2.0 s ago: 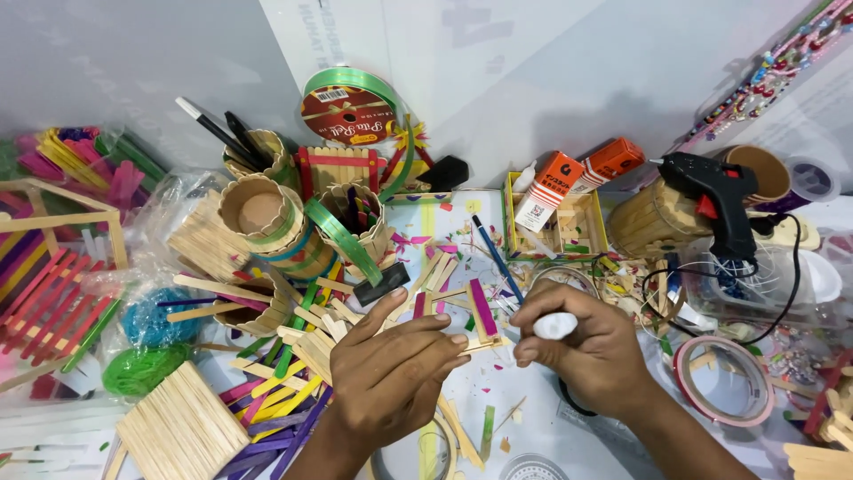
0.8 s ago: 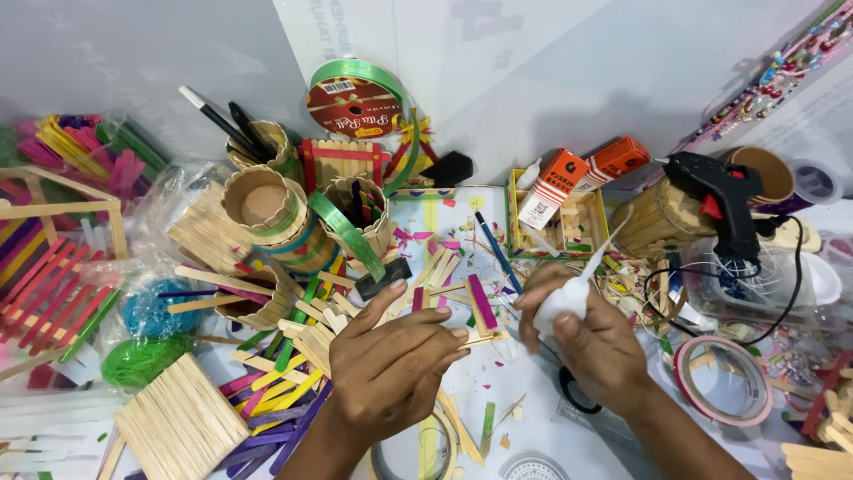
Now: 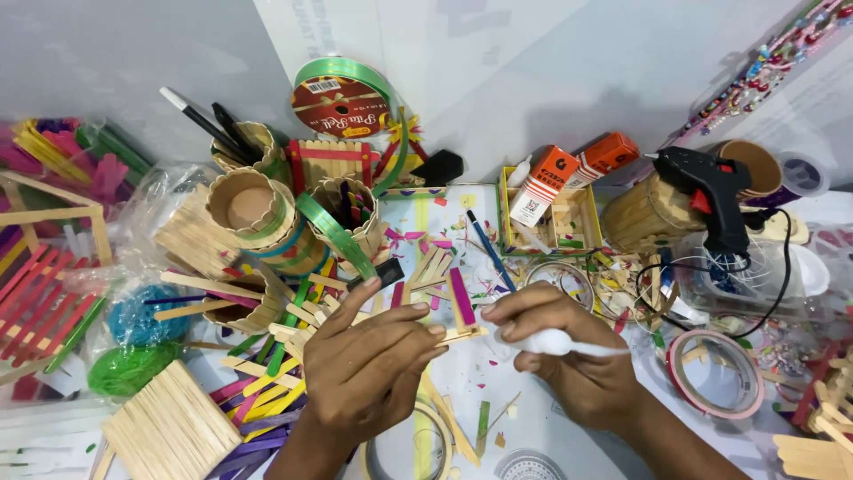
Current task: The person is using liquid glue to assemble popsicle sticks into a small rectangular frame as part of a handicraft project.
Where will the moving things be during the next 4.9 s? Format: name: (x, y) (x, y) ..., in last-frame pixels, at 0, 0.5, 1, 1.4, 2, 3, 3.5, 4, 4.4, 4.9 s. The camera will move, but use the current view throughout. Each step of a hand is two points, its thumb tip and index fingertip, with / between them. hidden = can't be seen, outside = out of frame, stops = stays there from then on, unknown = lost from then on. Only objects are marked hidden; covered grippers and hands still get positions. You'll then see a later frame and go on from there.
popsicle stick frame with magenta strips: (435, 303) (449, 318) (449, 319) (450, 321) (451, 320) (461, 319) (427, 298) (422, 291) stops
small white glue bottle: (552, 343) (543, 345) (571, 324) (549, 344) (537, 348) (549, 346) (516, 295) (466, 365) (457, 361) (464, 323)
left hand: (434, 345)/(436, 342) (449, 352)/(452, 347) (447, 352)/(455, 350) (448, 352)/(457, 350) (457, 352)/(459, 350) (463, 351)/(461, 344) (423, 330)/(420, 333) (419, 326)/(419, 324) (411, 320)/(411, 320) (412, 321)/(415, 322)
right hand: (522, 359)/(509, 336) (523, 365)/(508, 347) (540, 341)/(522, 324) (490, 360)/(503, 337) (492, 357)/(501, 342) (489, 349)/(498, 326) (503, 311)/(494, 291) (453, 381)/(445, 359) (463, 381)/(449, 344) (468, 337)/(471, 321)

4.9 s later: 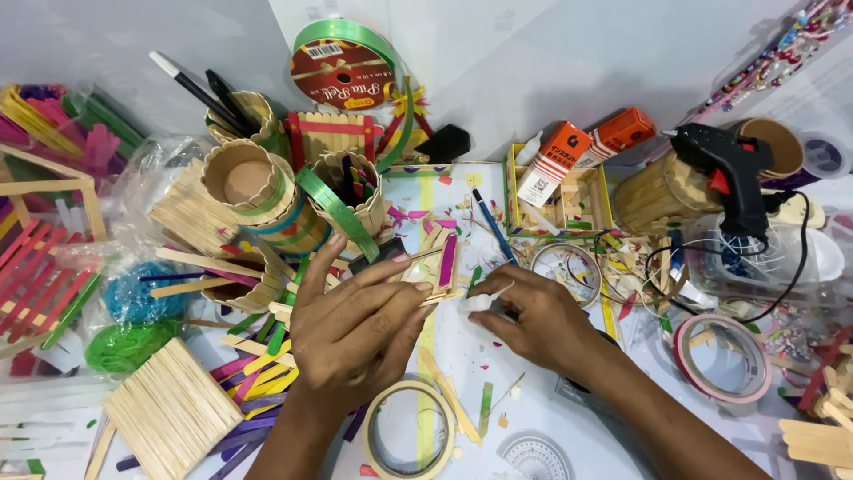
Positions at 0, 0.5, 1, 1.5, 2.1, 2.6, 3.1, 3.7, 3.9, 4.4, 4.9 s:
popsicle stick frame with magenta strips: (426, 267) (424, 265) (428, 273) (434, 288) (449, 301) (450, 304) (453, 306) (455, 309) (456, 310) (457, 309) (452, 304)
short green popsicle stick piece: (485, 407) (485, 407) (481, 421) (536, 328) (525, 342) (527, 343) (529, 348) (532, 346) (533, 346) (535, 346) (539, 341)
left hand: (419, 301)/(422, 302) (418, 298)/(421, 299) (432, 307)/(432, 310) (449, 322)/(446, 322) (465, 336)/(462, 333) (466, 336)/(465, 336) (471, 339)/(469, 337) (472, 341)/(470, 342) (473, 341)/(471, 342) (471, 343)/(473, 343) (466, 336)/(467, 340)
right hand: (473, 318)/(477, 302) (522, 347)/(527, 343) (491, 414)/(498, 412) (561, 334)/(565, 320) (531, 345)/(531, 342) (538, 343)/(532, 349) (548, 350)/(530, 353) (547, 348)/(531, 348) (538, 350)/(532, 347) (542, 355)/(532, 348) (549, 347)/(539, 347)

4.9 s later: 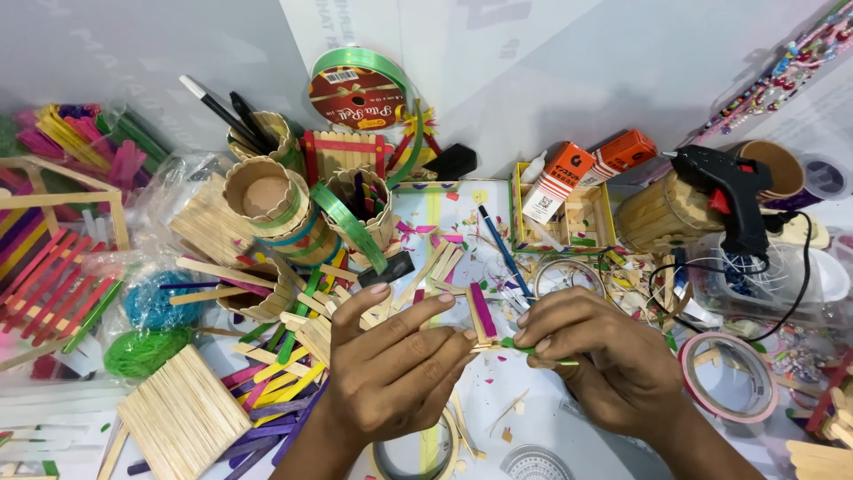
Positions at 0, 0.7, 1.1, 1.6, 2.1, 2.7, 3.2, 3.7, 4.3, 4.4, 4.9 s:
popsicle stick frame with magenta strips: (454, 315) (440, 295) (455, 305) (456, 289) (474, 273) (460, 259) (465, 262) (469, 263) (474, 266) stops
small white glue bottle: (478, 328) (478, 328) (478, 328) (478, 328) (478, 328) (478, 328) (504, 320) (547, 303) (549, 309) stops
short green popsicle stick piece: (537, 352) (503, 387) (491, 399) stops
left hand: (467, 346)/(469, 350) (435, 327)/(441, 325) (452, 340)/(461, 332) (445, 331)/(449, 324) (434, 308)/(450, 306) (410, 289)/(418, 281) (424, 290)/(430, 279) (427, 291)/(437, 283) (431, 293)/(442, 287) stops
right hand: (547, 358)/(538, 358) (501, 406)/(515, 412) (493, 363)/(518, 315) (470, 343)/(469, 324) (449, 329)/(450, 317) (504, 342)/(504, 287) (507, 339)/(493, 308) (576, 309)/(560, 287) (582, 313)/(561, 292) stops

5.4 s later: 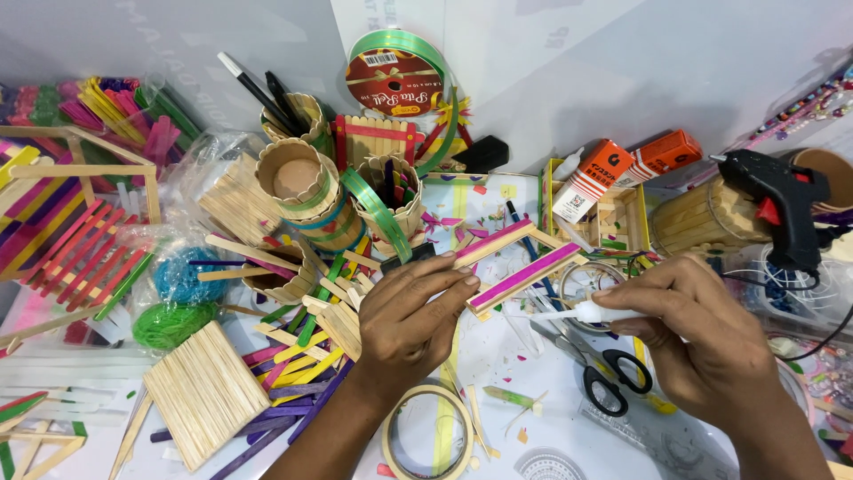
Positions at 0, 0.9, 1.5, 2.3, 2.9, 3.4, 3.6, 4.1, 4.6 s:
popsicle stick frame with magenta strips: (510, 265) (479, 238) (471, 233) (477, 237) (477, 240) (499, 253) (500, 257) (498, 268) (498, 277)
small white glue bottle: (594, 312) (608, 274) (599, 229) (582, 221) (570, 221) stops
short green popsicle stick piece: (510, 397) (510, 397) (510, 397) (510, 397) (517, 369) (528, 327) (507, 325) stops
left hand: (463, 288)/(476, 284) (431, 273)/(442, 260) (425, 270)/(435, 260) (429, 272)/(440, 266) (435, 272)/(441, 264) (444, 285)/(464, 276) (443, 290)/(468, 276) (444, 296)/(469, 285) (440, 304)/(472, 292)
right hand: (622, 314)/(602, 296) (621, 272)/(604, 253) (584, 237)/(595, 221) (565, 239)/(590, 215) (507, 400)/(514, 401) (537, 344)/(531, 332) (525, 334)/(510, 329) (514, 325)/(507, 325) (513, 327)/(506, 327)

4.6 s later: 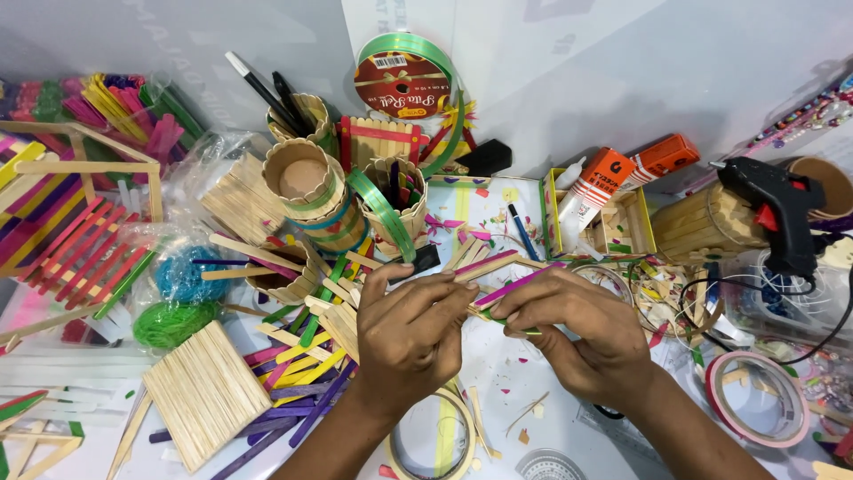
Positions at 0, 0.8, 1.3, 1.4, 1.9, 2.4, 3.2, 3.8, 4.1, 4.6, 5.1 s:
right hand: (518, 327)/(511, 328) (521, 329)/(512, 329) (518, 328)/(512, 329) (519, 329)/(511, 327) (503, 324)/(497, 314) (516, 310)/(498, 320) (505, 311)/(502, 318) stops

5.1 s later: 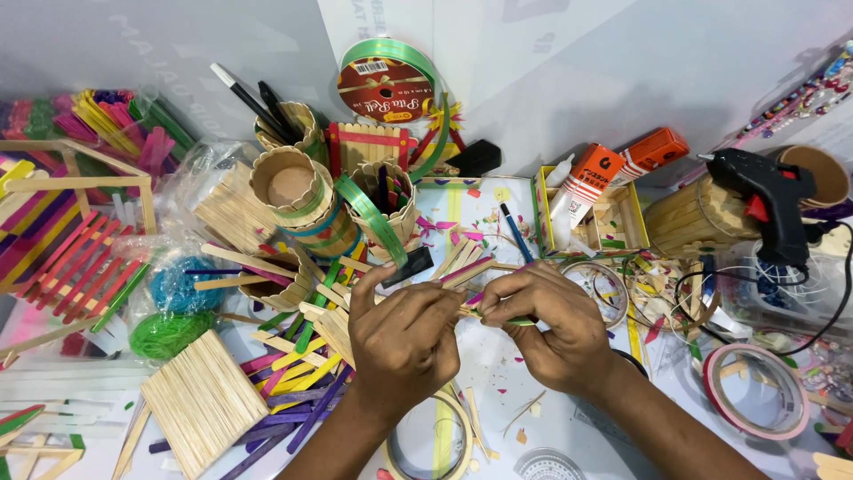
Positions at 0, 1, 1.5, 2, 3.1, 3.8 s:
popsicle stick frame with magenta strips: (478, 281) (485, 271) (486, 266) (491, 270) (479, 278) (470, 289)
short green popsicle stick piece: (513, 320) (534, 312) (518, 326) (517, 325) (517, 328) (531, 323)
left hand: (432, 308)/(463, 304) (433, 299)/(460, 296) (424, 301)/(462, 291) (433, 304)/(464, 295) (435, 312)/(464, 295) (470, 313)/(473, 311)
right hand: (494, 313)/(491, 320) (518, 301)/(512, 310) (508, 315)/(499, 322) (505, 312)/(493, 322) (486, 319)/(490, 309) (495, 323)/(499, 308)

